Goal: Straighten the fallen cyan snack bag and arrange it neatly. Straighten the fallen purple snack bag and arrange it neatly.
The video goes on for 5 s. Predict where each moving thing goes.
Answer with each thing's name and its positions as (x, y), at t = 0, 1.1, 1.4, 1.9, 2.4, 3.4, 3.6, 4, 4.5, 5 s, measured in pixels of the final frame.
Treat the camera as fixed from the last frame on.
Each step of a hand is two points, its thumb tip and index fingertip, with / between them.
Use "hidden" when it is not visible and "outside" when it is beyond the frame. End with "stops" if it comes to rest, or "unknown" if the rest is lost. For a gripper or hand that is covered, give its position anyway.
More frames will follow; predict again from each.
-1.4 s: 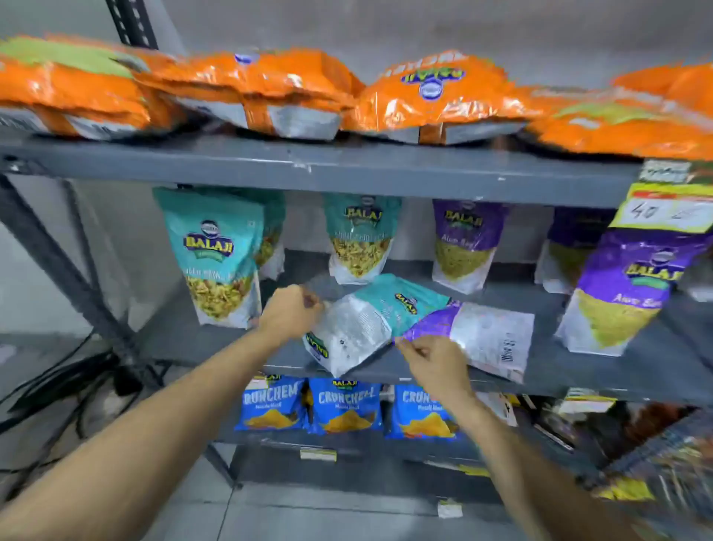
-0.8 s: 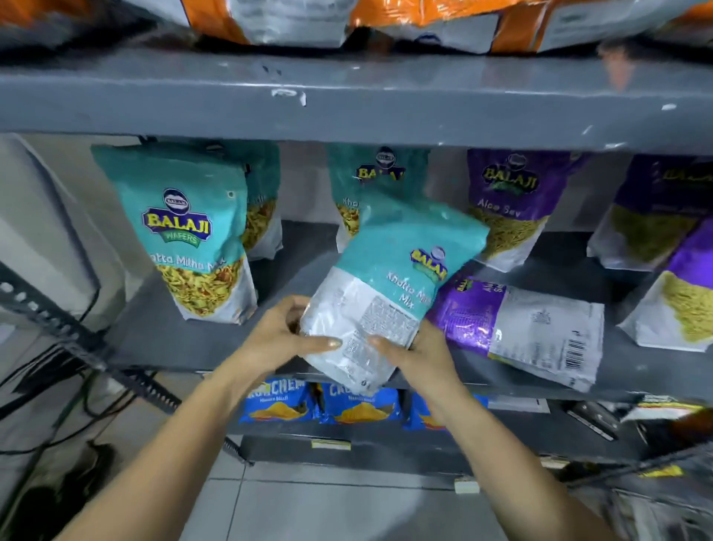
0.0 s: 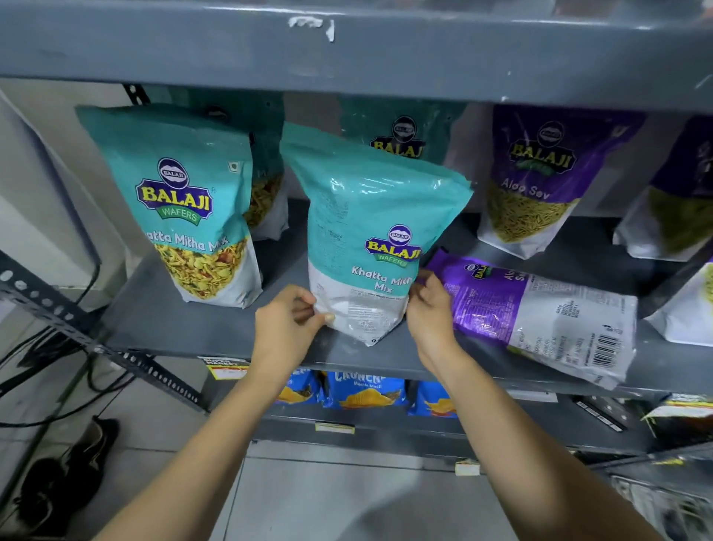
cyan Balaji snack bag: (370, 240) (358, 235) stops
purple Aloo Sev snack bag: (533, 315) (533, 315) (533, 315) (514, 312) (524, 264) (528, 247) (533, 248) (535, 244) (560, 245) (564, 250)
left hand: (331, 320)/(314, 306) (338, 304)/(337, 260) (338, 203)/(316, 185) (501, 354)/(478, 383) (553, 302)/(531, 318) (535, 358)/(507, 313) (558, 366)/(512, 300) (509, 318)/(501, 281) (555, 285)/(539, 252) (580, 274)/(525, 231)
right hand: (402, 285)/(399, 273) (367, 301)/(376, 260) (438, 170)/(438, 161) (550, 288)/(554, 290) (605, 283)/(587, 284) (554, 309)/(547, 297) (556, 318)/(550, 286) (563, 322)/(560, 282) (597, 278)/(570, 251) (597, 300)/(585, 263)

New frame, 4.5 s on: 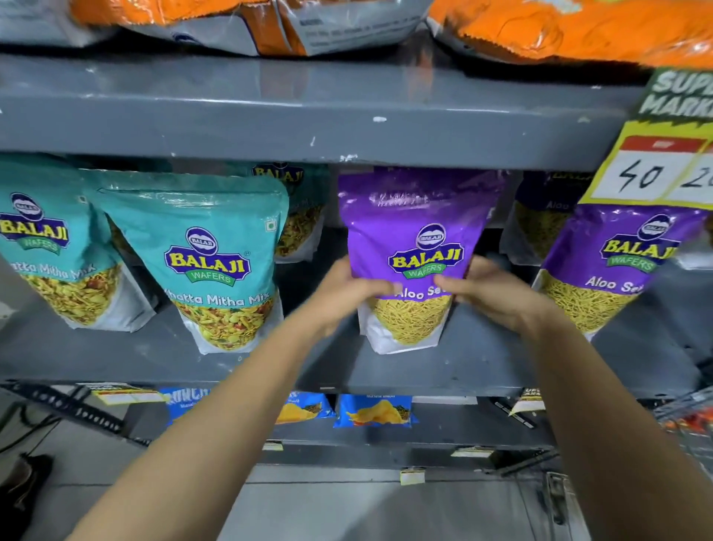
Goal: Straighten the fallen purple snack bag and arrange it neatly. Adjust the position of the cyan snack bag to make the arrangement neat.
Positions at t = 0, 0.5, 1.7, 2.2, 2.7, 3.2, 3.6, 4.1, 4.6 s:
cyan Balaji snack bag: (207, 260) (207, 260) (207, 260) (218, 256) (266, 275) (274, 280) stops
purple Aloo Sev snack bag: (414, 259) (418, 263) (437, 289) stops
cyan Balaji snack bag: (47, 242) (47, 242) (47, 242) (47, 242) (47, 242) (47, 242) (55, 240) (21, 277) (7, 278)
left hand: (396, 297)/(394, 266) (406, 286)/(376, 248) (345, 375)/(326, 347) (223, 338)/(206, 306) (260, 354)/(243, 332) (125, 351)/(114, 340) (78, 306)/(72, 287) (47, 351)/(36, 325) (103, 377)/(84, 367)
right hand: (434, 288)/(424, 264) (443, 308)/(440, 274) (460, 389)/(472, 374) (239, 353)/(266, 310) (276, 367)/(301, 322) (235, 390)/(237, 375) (86, 326)/(148, 270) (62, 359)/(108, 311) (192, 409)/(183, 387)

